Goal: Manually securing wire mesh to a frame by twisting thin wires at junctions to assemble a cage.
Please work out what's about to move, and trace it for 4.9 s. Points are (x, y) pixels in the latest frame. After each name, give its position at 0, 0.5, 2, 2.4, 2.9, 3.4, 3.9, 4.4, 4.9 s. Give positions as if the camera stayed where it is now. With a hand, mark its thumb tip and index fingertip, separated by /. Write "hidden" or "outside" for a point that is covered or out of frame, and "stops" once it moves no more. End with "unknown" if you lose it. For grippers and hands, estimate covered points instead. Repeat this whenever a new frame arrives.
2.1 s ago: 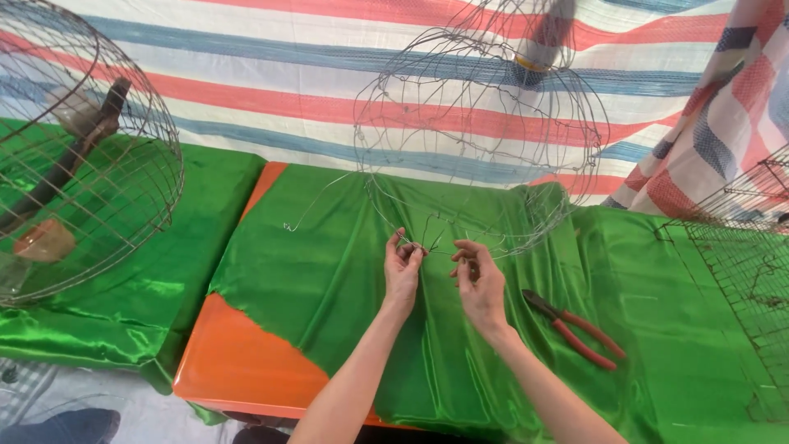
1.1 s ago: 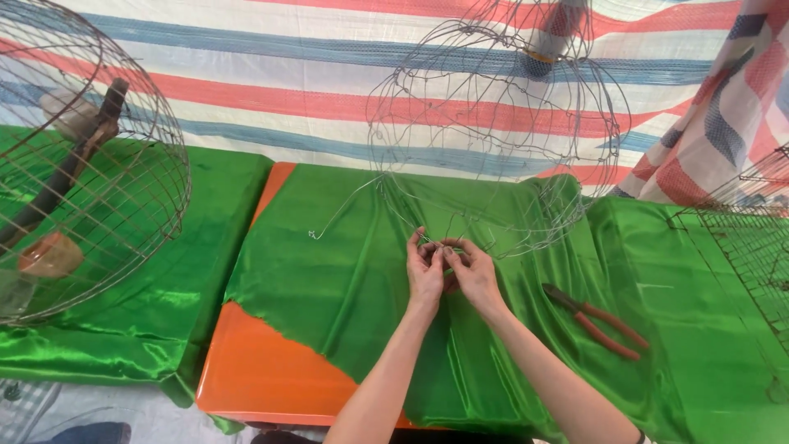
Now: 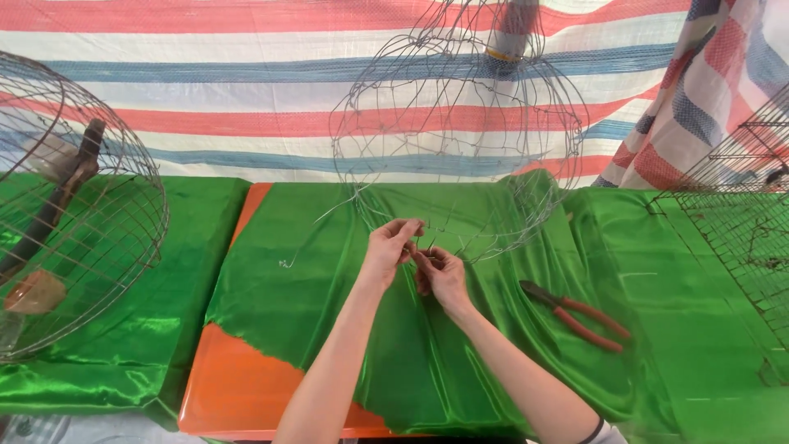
right hand: (415, 253)/(415, 256) (415, 255)/(413, 257) (429, 221)/(424, 220) (426, 203)/(426, 215) (426, 202)/(421, 211) (426, 198)/(421, 207) (428, 201)/(421, 210) (447, 178)/(433, 188) (453, 159)/(439, 153)

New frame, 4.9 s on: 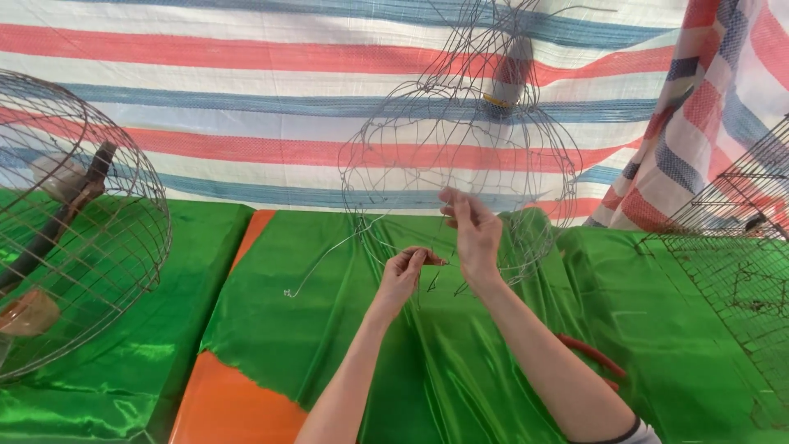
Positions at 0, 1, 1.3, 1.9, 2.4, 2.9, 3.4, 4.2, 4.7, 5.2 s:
left hand: (424, 249)/(436, 255) (423, 256)/(434, 263) (424, 257)/(435, 262) (425, 258)/(434, 262) (426, 259)/(436, 263) (425, 256)/(438, 263) (427, 257)/(437, 262) (429, 258)/(439, 265) (444, 294)/(447, 269) (441, 295)/(444, 282)
right hand: (460, 196)/(446, 190) (439, 178)/(455, 193) (435, 186)/(457, 198) (436, 191)/(459, 205) (438, 191)/(460, 206) (442, 183)/(451, 199) (452, 185)/(456, 200) (453, 179)/(454, 195) (467, 157)/(473, 176) (467, 156)/(470, 175)

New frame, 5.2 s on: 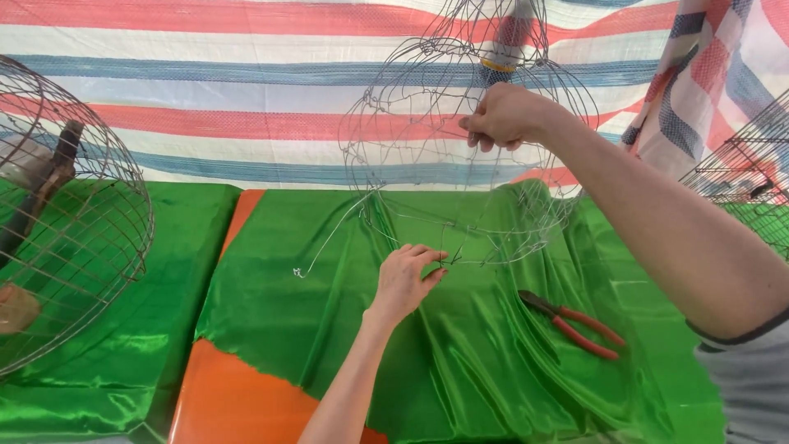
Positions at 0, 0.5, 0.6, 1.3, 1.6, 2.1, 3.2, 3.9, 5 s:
left hand: (442, 272)/(445, 259) (442, 268)/(442, 265) (441, 269)/(441, 265) (435, 268)/(434, 266) stops
right hand: (468, 125)/(472, 145) (472, 131)/(471, 149) (471, 131)/(471, 149) (476, 135)/(477, 145) (492, 130)/(489, 132) (468, 278)/(466, 263) (429, 271)/(440, 253) (431, 273)/(441, 259) (426, 270)/(438, 257)

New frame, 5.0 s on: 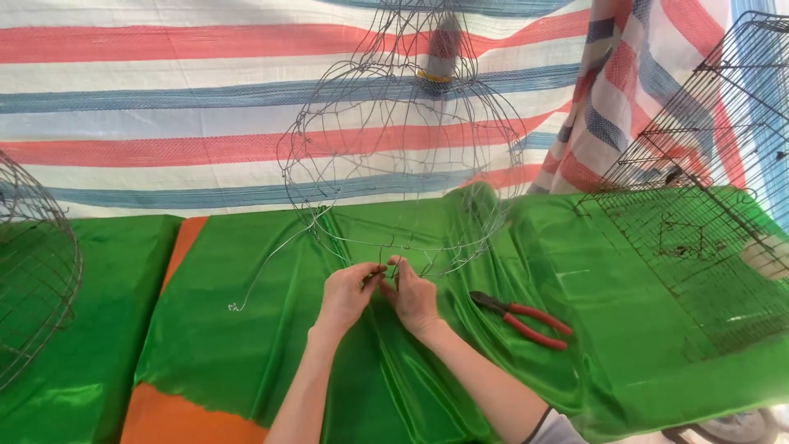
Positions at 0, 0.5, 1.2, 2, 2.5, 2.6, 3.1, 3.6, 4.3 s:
right hand: (380, 278)/(390, 264) (379, 279)/(390, 268) (380, 281)/(391, 268) (377, 275)/(394, 271) (390, 287)/(394, 282) (384, 276)/(380, 274) (382, 258)/(379, 269) (374, 256)/(375, 263) (374, 255)/(376, 257)

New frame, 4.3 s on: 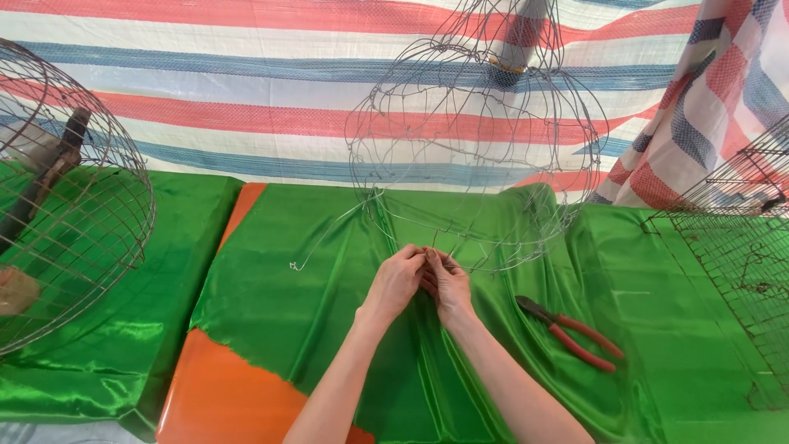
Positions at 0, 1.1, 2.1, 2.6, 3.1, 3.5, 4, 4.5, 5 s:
left hand: (426, 266)/(425, 268) (426, 246)/(435, 241) (428, 256)/(430, 251) stops
right hand: (426, 247)/(427, 249) (425, 258)/(427, 256) (426, 261)/(423, 265) (428, 259)/(426, 263) (428, 261)/(425, 261) (431, 272)/(424, 265) (431, 273)/(426, 267) (428, 259)/(426, 264) (429, 259)/(429, 256)

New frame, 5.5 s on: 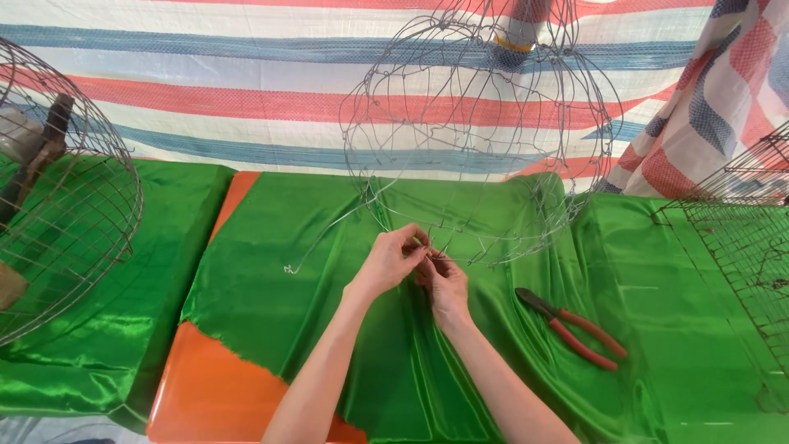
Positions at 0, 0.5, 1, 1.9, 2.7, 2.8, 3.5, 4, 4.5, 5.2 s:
left hand: (425, 254)/(432, 248) (419, 251)/(429, 233) (413, 235)/(427, 233) (443, 237)/(443, 244) (430, 232)/(433, 240) (429, 231)/(431, 241) (415, 232)/(436, 233) (430, 269)/(432, 260) stops
right hand: (419, 252)/(424, 250) (422, 254)/(426, 246) (421, 252)/(423, 251) (426, 247)/(424, 246) (420, 246)/(418, 245) (419, 246)/(417, 245) (450, 256)/(439, 252) (454, 261)/(442, 259) (460, 262)/(450, 259) (453, 263)/(444, 252)

